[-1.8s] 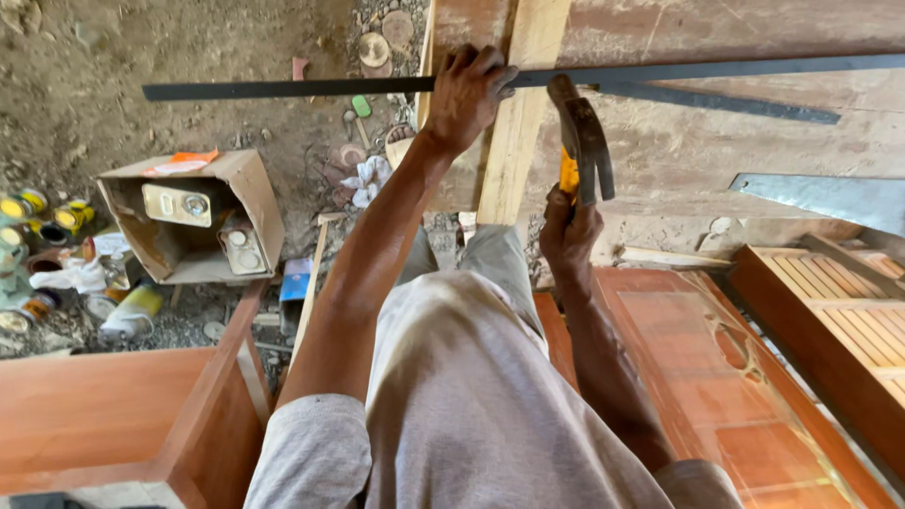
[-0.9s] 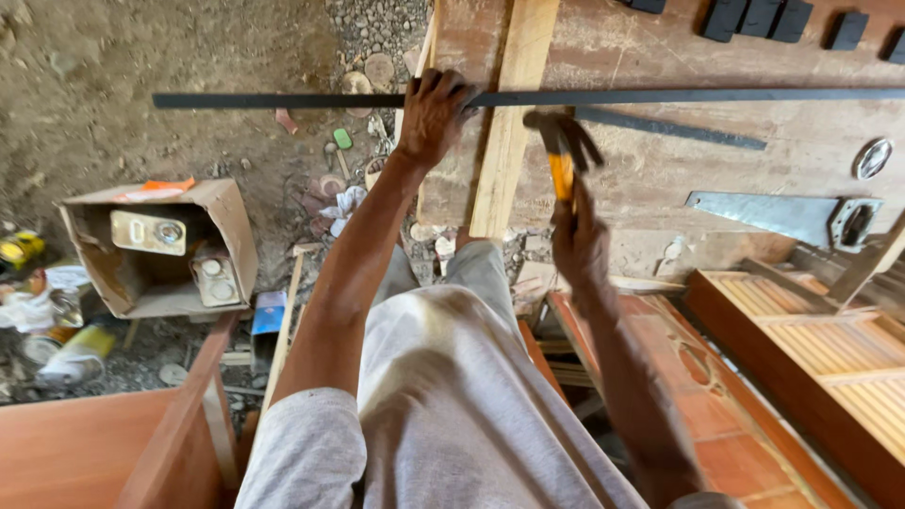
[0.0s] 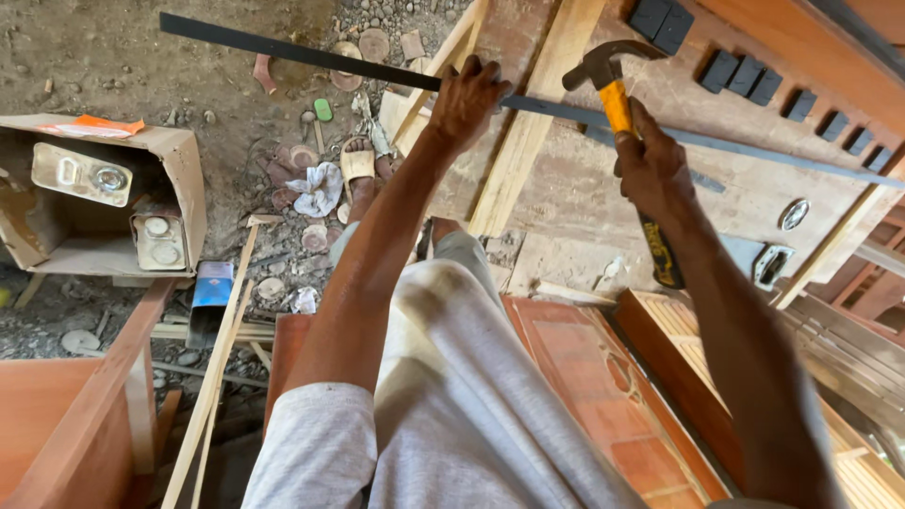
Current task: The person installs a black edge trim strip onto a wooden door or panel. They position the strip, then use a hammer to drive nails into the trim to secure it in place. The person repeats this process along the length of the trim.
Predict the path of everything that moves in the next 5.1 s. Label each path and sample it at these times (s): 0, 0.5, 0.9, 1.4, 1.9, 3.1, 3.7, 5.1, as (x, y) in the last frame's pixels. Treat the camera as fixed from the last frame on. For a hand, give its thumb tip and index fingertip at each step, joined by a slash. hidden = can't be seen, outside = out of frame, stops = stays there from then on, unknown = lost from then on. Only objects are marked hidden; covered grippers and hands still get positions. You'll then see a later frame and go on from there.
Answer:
claw hammer with yellow and black handle: (629, 148) (575, 183) (576, 183) (579, 198) (584, 199) (571, 209) (551, 190) (570, 204)
long black trim strip: (580, 115) (577, 122) (567, 120) (569, 118) (561, 107) (564, 104) (557, 102) (654, 105)
left hand: (493, 88)/(508, 86) (484, 96)/(502, 97) (486, 93)/(503, 93) (494, 95)/(499, 89) (509, 92)/(524, 80) (486, 93)/(499, 69) (492, 94)/(501, 70) outside
right hand: (618, 136)/(627, 95) (569, 185)/(594, 151) (570, 182)/(593, 153) (570, 202)/(584, 188) (572, 183)/(592, 170) (562, 220)/(574, 214) (546, 195)/(538, 178) (657, 155)/(682, 160)

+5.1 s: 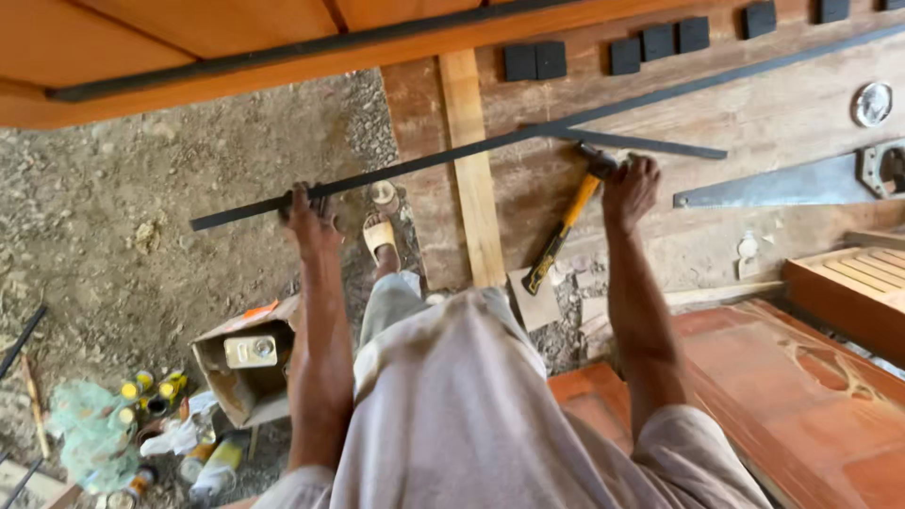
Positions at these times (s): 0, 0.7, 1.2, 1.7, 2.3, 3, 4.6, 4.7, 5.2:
long black trim strip: (594, 115) (581, 105) (581, 105) (581, 105) (581, 105) (581, 105) (603, 121) (610, 102) (595, 64)
short black trim strip: (631, 143) (632, 134) (265, 88) (190, 78) (205, 71) (228, 59) stops
left hand: (293, 175)/(296, 172) (331, 166)/(337, 175) (153, 90)/(160, 81) (123, 68)/(132, 83) (160, 68)/(175, 72) (145, 53)/(152, 57) (213, 180)/(208, 181) (205, 173)/(201, 172) (189, 168)/(184, 160)
right hand: (606, 155)/(633, 146) (675, 144)/(684, 145) (285, 93)/(265, 83) (253, 62)/(233, 61) (271, 66)/(272, 48) (356, 25)/(364, 24) (590, 123)/(610, 113) (579, 116)/(618, 105) (603, 52)/(655, 26)

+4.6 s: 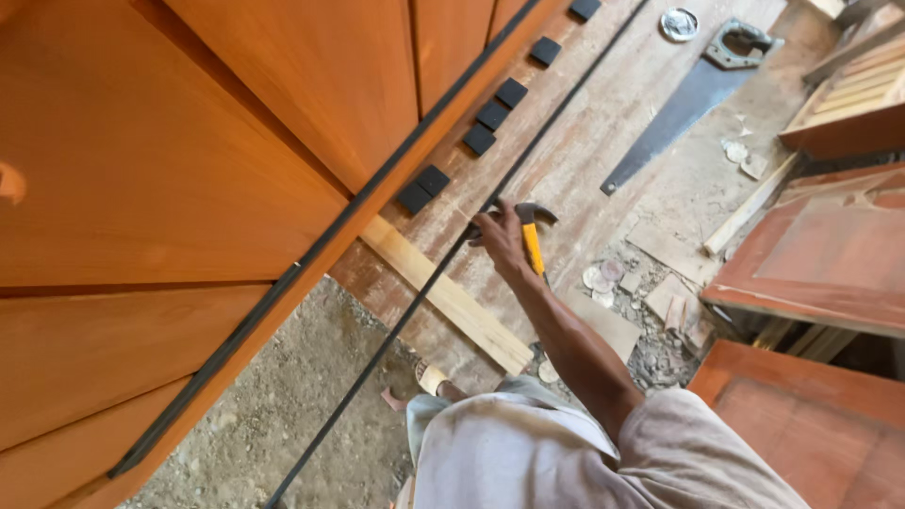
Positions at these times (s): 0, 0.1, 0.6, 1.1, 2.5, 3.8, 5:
long black trim strip: (495, 195) (488, 181) (453, 173) (427, 187) (383, 174) (377, 180) (351, 184)
left hand: (252, 456)/(251, 459) (244, 455)/(243, 456) (230, 461)/(225, 457) outside (99, 469)/(110, 471) (114, 448)/(122, 454) (241, 324)/(256, 295)
right hand: (477, 212)/(487, 193) (463, 215)/(486, 186) (436, 176)/(456, 136) (441, 145)/(424, 144) (374, 151)/(388, 124) (221, 381)/(226, 383) (193, 349)/(201, 334)

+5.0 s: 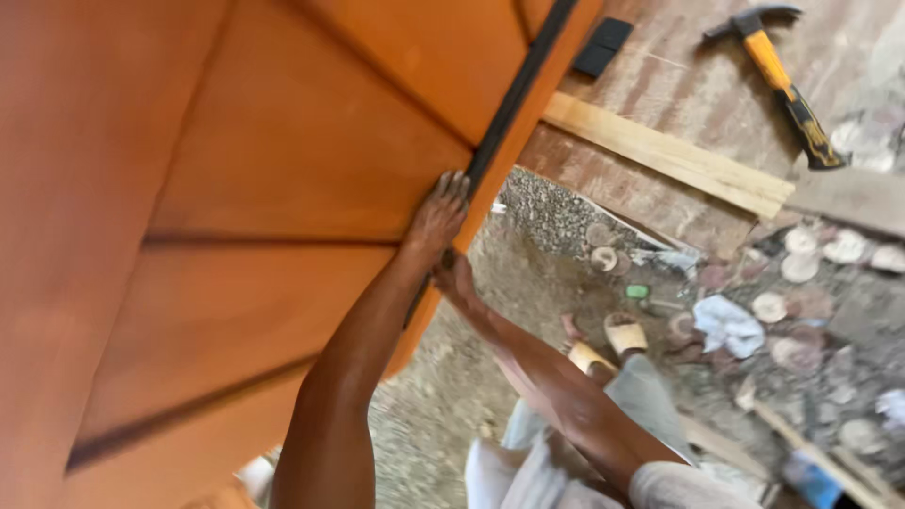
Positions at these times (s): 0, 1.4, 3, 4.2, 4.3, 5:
claw hammer with yellow and black handle: (779, 82) (779, 82) hidden (431, 356) (430, 340) (418, 307)
long black trim strip: (520, 81) (541, 40) (493, 140) (504, 140) (512, 149) (528, 135)
left hand: (459, 221)/(465, 195) (431, 231)/(469, 194) (433, 246)/(464, 212) (428, 238)/(473, 195) (437, 241)/(477, 199) (431, 246)/(468, 217)

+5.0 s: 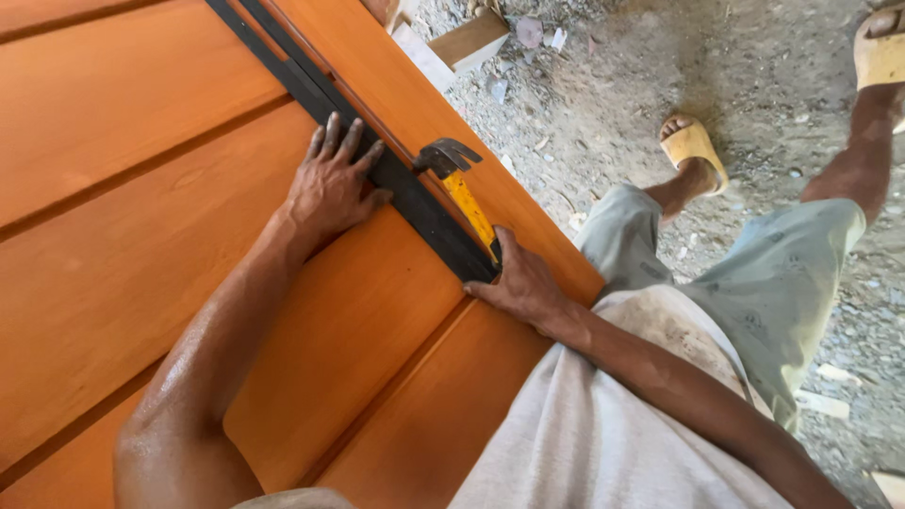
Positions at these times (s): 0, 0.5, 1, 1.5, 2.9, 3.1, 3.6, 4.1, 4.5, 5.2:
claw hammer with yellow and black handle: (488, 238) (493, 235) (538, 284) (544, 294) (527, 295) (546, 293) (517, 297) (515, 290) (511, 295) (535, 302)
long black trim strip: (254, 45) (251, 32) (240, 19) (248, 33) (240, 28) (259, 54) (235, 25) (236, 30) (244, 40) (251, 49)
left hand: (393, 198)/(382, 140) (421, 236)/(425, 190) (420, 235)/(423, 189) (419, 239)/(423, 196) (416, 244)/(419, 201) (421, 241)/(423, 196) (412, 241)/(414, 201) stops
right hand: (467, 290)/(495, 228) (480, 282)/(506, 224) (546, 308)/(545, 255) (542, 319)/(544, 265) (536, 316)/(535, 267) (546, 315)/(548, 262) (524, 322)/(519, 270) (526, 316)/(523, 265) (524, 320)/(519, 272) (535, 319)/(533, 271)

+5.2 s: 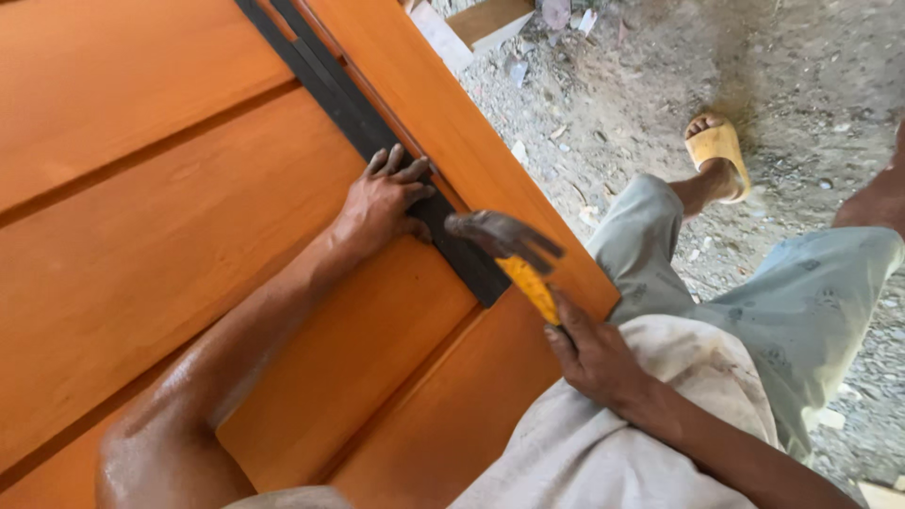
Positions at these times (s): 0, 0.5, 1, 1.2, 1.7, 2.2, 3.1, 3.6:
claw hammer with yellow and black handle: (552, 314) (535, 301) (638, 244) (897, 200) outside outside outside outside
long black trim strip: (256, 17) outside outside outside outside stops
left hand: (423, 236)/(429, 191) (415, 234)/(425, 189) (426, 229)/(429, 172) (435, 229)/(434, 161) (488, 161)/(465, 127) (633, 97)/(623, 95) (535, 246)/(539, 285) (525, 244)/(531, 286)
right hand: (550, 333)/(552, 283) (540, 325)/(540, 276) (636, 270)/(645, 233) (860, 234)/(887, 227) outside outside (394, 35)/(365, 15) (417, 60)/(382, 45)

